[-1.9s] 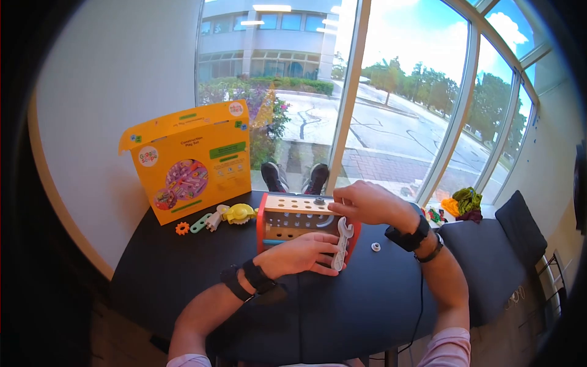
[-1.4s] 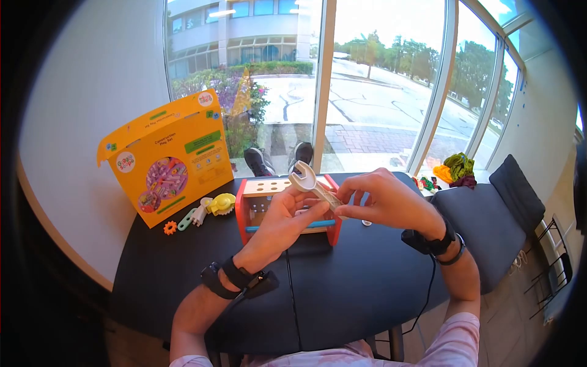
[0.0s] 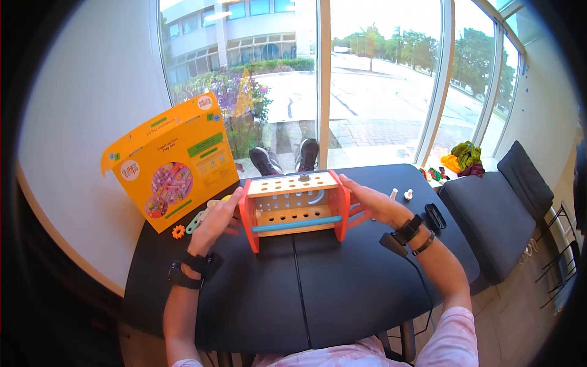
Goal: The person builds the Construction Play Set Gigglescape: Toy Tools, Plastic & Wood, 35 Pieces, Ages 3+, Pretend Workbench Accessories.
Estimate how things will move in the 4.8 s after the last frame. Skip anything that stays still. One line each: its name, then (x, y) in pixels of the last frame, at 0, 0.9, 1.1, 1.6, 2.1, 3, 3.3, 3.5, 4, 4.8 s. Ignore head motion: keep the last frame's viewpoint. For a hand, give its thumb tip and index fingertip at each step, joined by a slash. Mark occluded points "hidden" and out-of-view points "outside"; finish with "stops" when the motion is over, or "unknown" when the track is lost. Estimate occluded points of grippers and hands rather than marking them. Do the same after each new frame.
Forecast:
cream toy bolt: (393, 195) (393, 195) (393, 195) (393, 195) (393, 195) (393, 195) (393, 195) (390, 196) (388, 187) (372, 199)
left hand: (241, 192)/(245, 205) (249, 240)/(245, 209) (252, 242)/(245, 213) (253, 241)/(246, 212) (253, 242)/(247, 209) (241, 239)/(237, 210) (216, 222)/(210, 200) (194, 209)/(192, 193) (177, 230)/(174, 223) (173, 235)/(169, 231)
right hand: (343, 177)/(336, 199) (334, 229)/(332, 194) (333, 230)/(331, 195) (334, 229)/(333, 192) (335, 230)/(332, 192) (362, 216)/(353, 193) (396, 193)/(398, 181) (393, 198)/(397, 191) (390, 184)/(392, 186) (377, 202)/(370, 194)

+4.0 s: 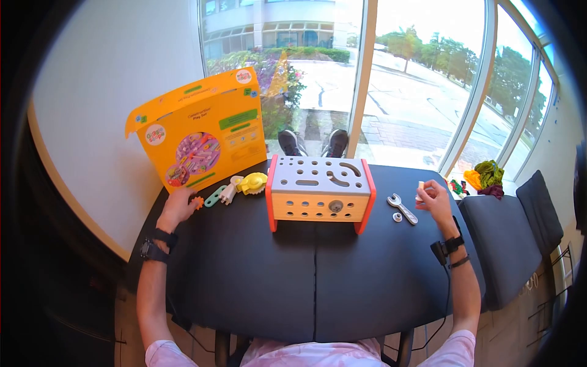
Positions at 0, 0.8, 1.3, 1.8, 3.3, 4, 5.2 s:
orange gear: (197, 203) (194, 206) (285, 208) (304, 206) stops
cream toy bolt: (420, 191) (410, 201) (360, 217) (314, 223) (303, 213) stops
left hand: (196, 201)/(193, 195) (191, 206)/(186, 202) (273, 206)/(273, 199) (293, 207)/(293, 200) (291, 190)/(291, 173) stops
right hand: (419, 189)/(420, 191) (407, 204)/(402, 195) (364, 229)/(364, 217) (316, 234)/(320, 223) (305, 218)/(307, 186) (305, 212)/(307, 187) (383, 213)/(390, 217)

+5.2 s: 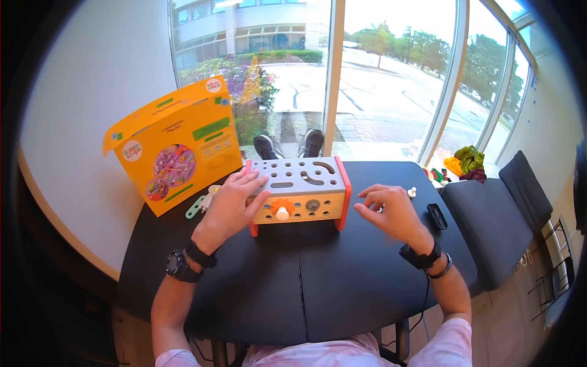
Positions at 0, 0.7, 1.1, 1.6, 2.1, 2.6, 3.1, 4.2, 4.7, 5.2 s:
cream toy bolt: (412, 193) (410, 193) (402, 185) (342, 170) (334, 176) stops
right hand: (360, 208)/(368, 212) (414, 196)/(407, 187) (402, 185)/(399, 181) (342, 171)/(349, 168) (339, 173)/(342, 173) (335, 174)/(340, 174) (323, 178)/(342, 174) (327, 177)/(342, 175) (337, 180)/(344, 181) (333, 191)/(330, 180)

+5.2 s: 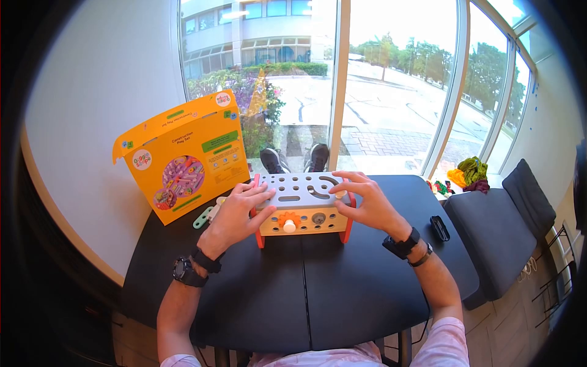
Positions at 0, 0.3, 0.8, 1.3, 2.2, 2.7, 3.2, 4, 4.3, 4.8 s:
right hand: (338, 204)/(335, 194) (337, 204)/(337, 188) (340, 197)/(341, 187) (339, 201)/(340, 179) (342, 199)/(342, 184) (343, 200)/(343, 184) (344, 208)/(346, 184) (357, 207)/(349, 184) stops

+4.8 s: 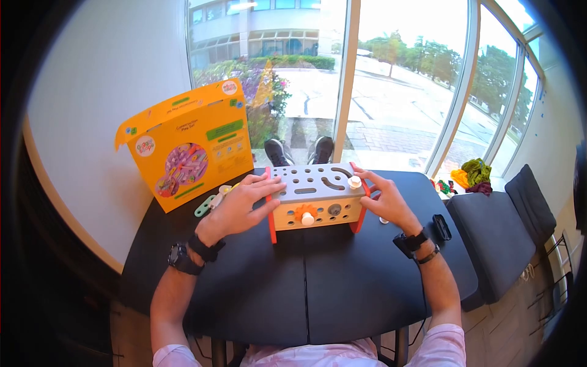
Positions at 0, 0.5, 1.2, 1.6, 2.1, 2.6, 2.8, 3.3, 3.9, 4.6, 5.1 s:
yellow toy circular saw: (231, 190) (231, 190) (239, 193) (242, 192) (241, 170) (273, 149) (282, 149) (283, 159) (286, 157) (297, 158) (299, 157)
left hand: (276, 204)/(284, 185) (230, 177)/(238, 166) (222, 194)/(214, 183) (225, 203)/(216, 194) (227, 187)/(216, 193) (274, 166)/(276, 155) (279, 169)/(280, 159) (281, 173)/(279, 162) (280, 174)/(271, 165) (286, 177)/(274, 169) (288, 177)/(276, 170)
right hand: (363, 198)/(359, 178) (367, 194)/(358, 169) (365, 196)/(358, 171) (360, 204)/(359, 177) (352, 207)/(359, 183) (352, 206)/(359, 182) (353, 206)/(359, 182) (353, 205)/(359, 180) (350, 191)/(346, 161) (357, 185)/(342, 153) (358, 184)/(343, 152)

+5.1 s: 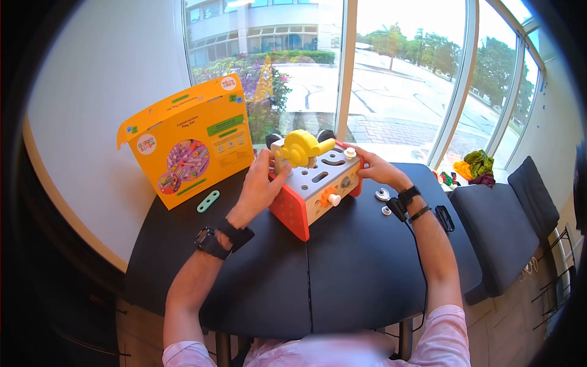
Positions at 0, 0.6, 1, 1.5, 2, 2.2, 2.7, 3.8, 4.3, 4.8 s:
mint green three-hole strip: (208, 201) (208, 201) (208, 201) (208, 201) (209, 200) (210, 201) (275, 191) (307, 183) stops
left hand: (289, 169)/(276, 163) (288, 170)/(277, 162) (253, 167)/(252, 158) (213, 187)/(207, 179) (209, 212)/(201, 205) (207, 212)/(201, 206) (262, 204)/(263, 189) (294, 200)/(291, 178) stops
right hand: (359, 175)/(344, 144) (359, 175)/(344, 144) (358, 174)/(349, 143) (384, 178)/(377, 164) (401, 186)/(396, 180) (400, 186)/(395, 181) (377, 183)/(371, 180) (330, 188)/(325, 178) (378, 175)/(372, 171) (393, 203)/(389, 202)

